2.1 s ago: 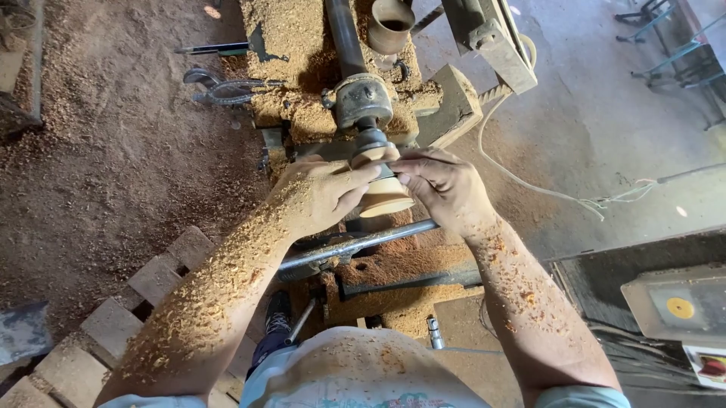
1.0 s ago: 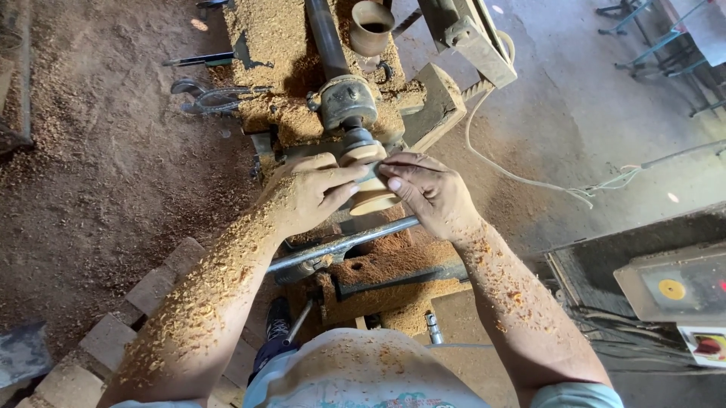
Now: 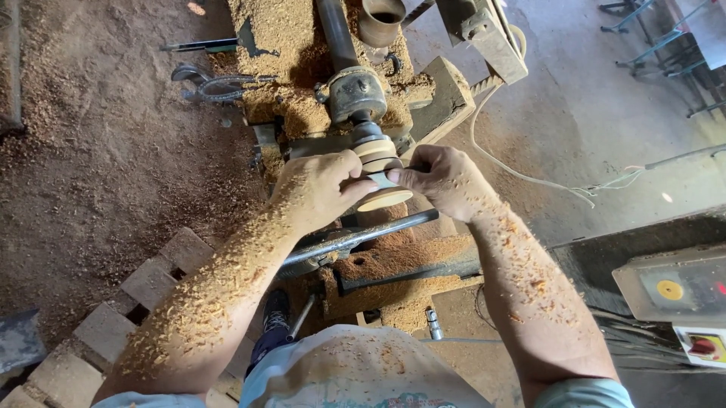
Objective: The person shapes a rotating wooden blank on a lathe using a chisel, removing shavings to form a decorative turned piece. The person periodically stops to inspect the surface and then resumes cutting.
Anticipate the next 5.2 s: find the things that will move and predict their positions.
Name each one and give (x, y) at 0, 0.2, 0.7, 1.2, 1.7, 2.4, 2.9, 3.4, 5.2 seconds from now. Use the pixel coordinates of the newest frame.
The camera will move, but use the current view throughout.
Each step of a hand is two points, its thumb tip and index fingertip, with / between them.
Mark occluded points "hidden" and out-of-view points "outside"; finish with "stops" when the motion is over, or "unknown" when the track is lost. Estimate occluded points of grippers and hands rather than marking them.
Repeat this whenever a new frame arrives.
short grey sandpaper piece: (382, 180) (382, 181) (375, 176) (386, 182) (388, 189) (390, 189) (391, 183) (391, 173) (521, 361)
left hand: (371, 184)/(357, 172) (374, 185)/(349, 176) (368, 177)/(346, 177) (376, 183)/(355, 184) (375, 186)/(364, 182) (369, 191)/(379, 186) (369, 192)/(379, 186) (371, 186)/(381, 168) unknown
right hand: (390, 173)/(414, 181) (388, 175)/(415, 182) (386, 174)/(413, 185) (397, 176)/(423, 190) (400, 180)/(421, 196) (401, 177)/(417, 192) (402, 173)/(417, 186) (411, 162)/(420, 176) (526, 358)/(525, 359)

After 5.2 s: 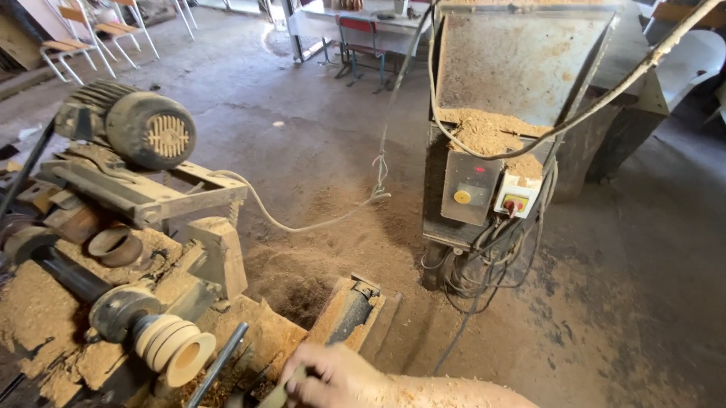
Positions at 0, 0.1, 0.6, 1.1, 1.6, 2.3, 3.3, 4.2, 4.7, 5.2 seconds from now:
long sandpaper strip: hidden hidden hidden outside (141, 387) outside outside outside outside outside
right hand: (289, 382)/(283, 385) outside outside outside (146, 379)/(149, 377) (157, 348)/(160, 347) (166, 344)/(170, 342) (157, 342)/(168, 339) (156, 345)/(166, 342) (147, 341)/(151, 328)

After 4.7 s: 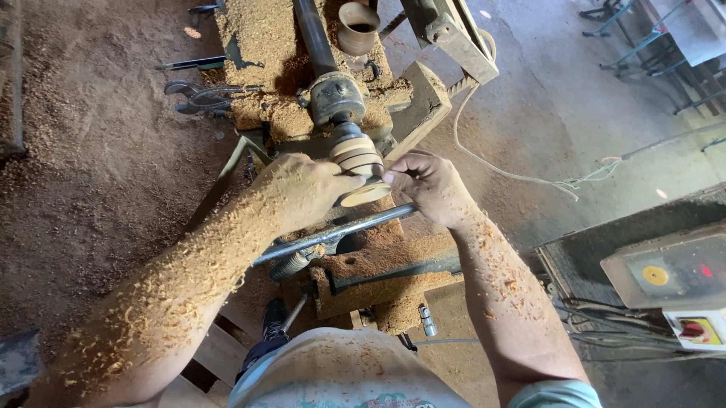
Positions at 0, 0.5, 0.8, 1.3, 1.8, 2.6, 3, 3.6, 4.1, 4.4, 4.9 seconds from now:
long sandpaper strip: (240, 150) (238, 180) (238, 166) (243, 162) (234, 159) (234, 165) (223, 171) (215, 166) (219, 171) (226, 191) (251, 198)
left hand: (341, 187)/(358, 189) (349, 173)/(345, 175) (349, 175)/(342, 174) (353, 185)/(341, 190) (347, 173)/(332, 182) (346, 175)/(333, 181) (344, 175)/(330, 178) (341, 171)/(330, 177) (340, 164)/(330, 165) (346, 174)/(342, 185) (352, 185)/(335, 198)
right hand: (381, 178)/(385, 181) (380, 170)/(383, 157) (381, 169)/(385, 183) (382, 173)/(399, 187) (380, 174)/(397, 186) (381, 175)/(397, 186) (380, 171)/(397, 183) (376, 168)/(394, 180) (378, 157)/(392, 170) (384, 172)/(400, 190) (379, 174)/(397, 194)

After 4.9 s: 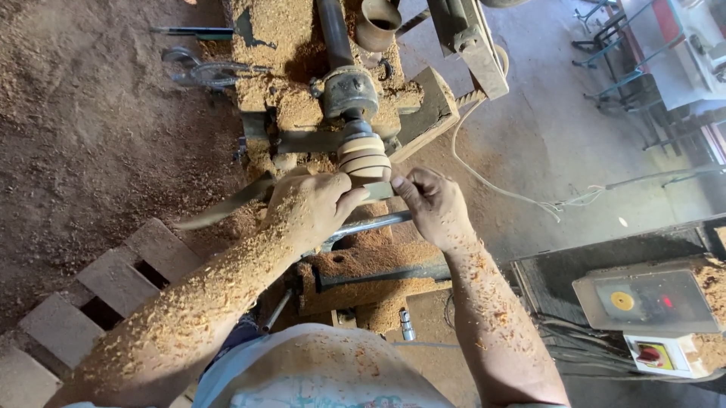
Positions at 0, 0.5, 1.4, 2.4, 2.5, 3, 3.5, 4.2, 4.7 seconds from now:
long sandpaper strip: (256, 189) (257, 190) (378, 190) (378, 187) (379, 189) (382, 192) (388, 202) (247, 179) (253, 127)
right hand: (392, 179)/(407, 202) (393, 178)/(404, 197) (395, 182)/(409, 200) (393, 169)/(403, 194) (393, 176)/(403, 198) (399, 185)/(412, 202) (409, 197)/(417, 218) (382, 176)/(404, 195) (390, 174)/(406, 191)

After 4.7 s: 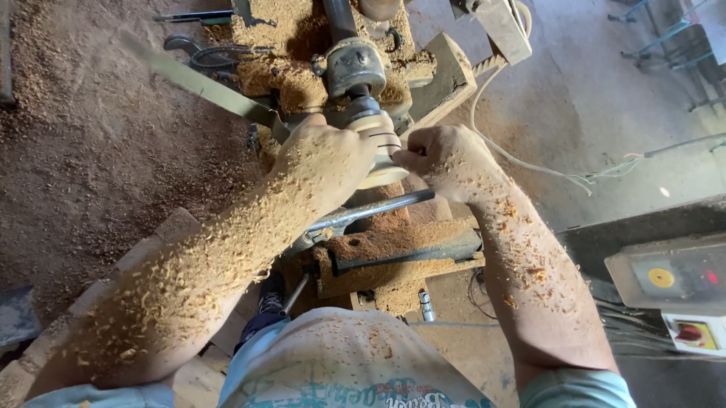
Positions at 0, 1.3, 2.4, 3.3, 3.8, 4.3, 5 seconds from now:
long sandpaper strip: (252, 111) (376, 120) (354, 140) (350, 127) (350, 128) (244, 123) (245, 152)
left hand: (367, 163)/(352, 167) (361, 114)/(345, 124) (334, 134)/(334, 152) (338, 116)/(325, 131) (339, 118)/(325, 131) (354, 127)/(335, 126) (349, 128)/(340, 122)
right hand: (399, 153)/(416, 170) (437, 74)/(436, 132) (396, 110)/(410, 150) (398, 104)/(404, 141) (392, 103)/(400, 141) (393, 100)/(416, 89) (359, 121)/(373, 117)

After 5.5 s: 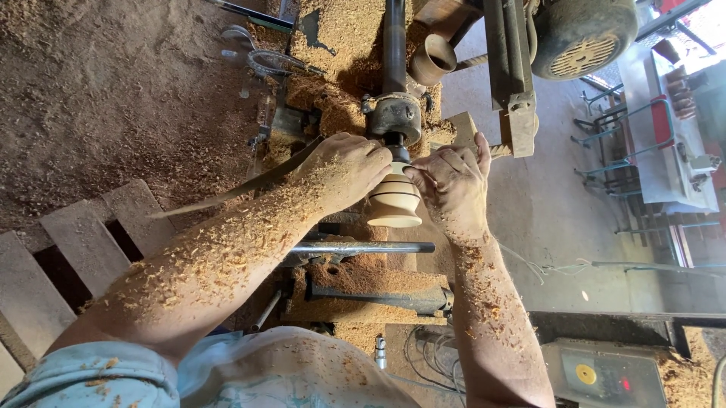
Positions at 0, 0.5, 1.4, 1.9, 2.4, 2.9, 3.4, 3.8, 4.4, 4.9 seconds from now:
long sandpaper strip: (284, 169) (288, 177) (400, 224) (403, 229) (412, 227) (436, 223) (408, 321) (344, 317) (296, 281) outside
left hand: (389, 172)/(382, 167) (400, 165)/(383, 163) (403, 234)/(380, 231) (406, 230)/(383, 231) (406, 233)/(382, 234) (378, 213)/(375, 211) (375, 278)/(377, 256) (354, 264)/(346, 242) (300, 355)/(233, 365) outside
right hand: (402, 167)/(416, 167) (436, 178)/(448, 178) (435, 234)/(447, 236) (431, 233)/(447, 235) (452, 247)/(458, 250) (490, 334)/(492, 336) (432, 391)/(434, 389) (340, 402)/(346, 398) outside/(283, 395) outside

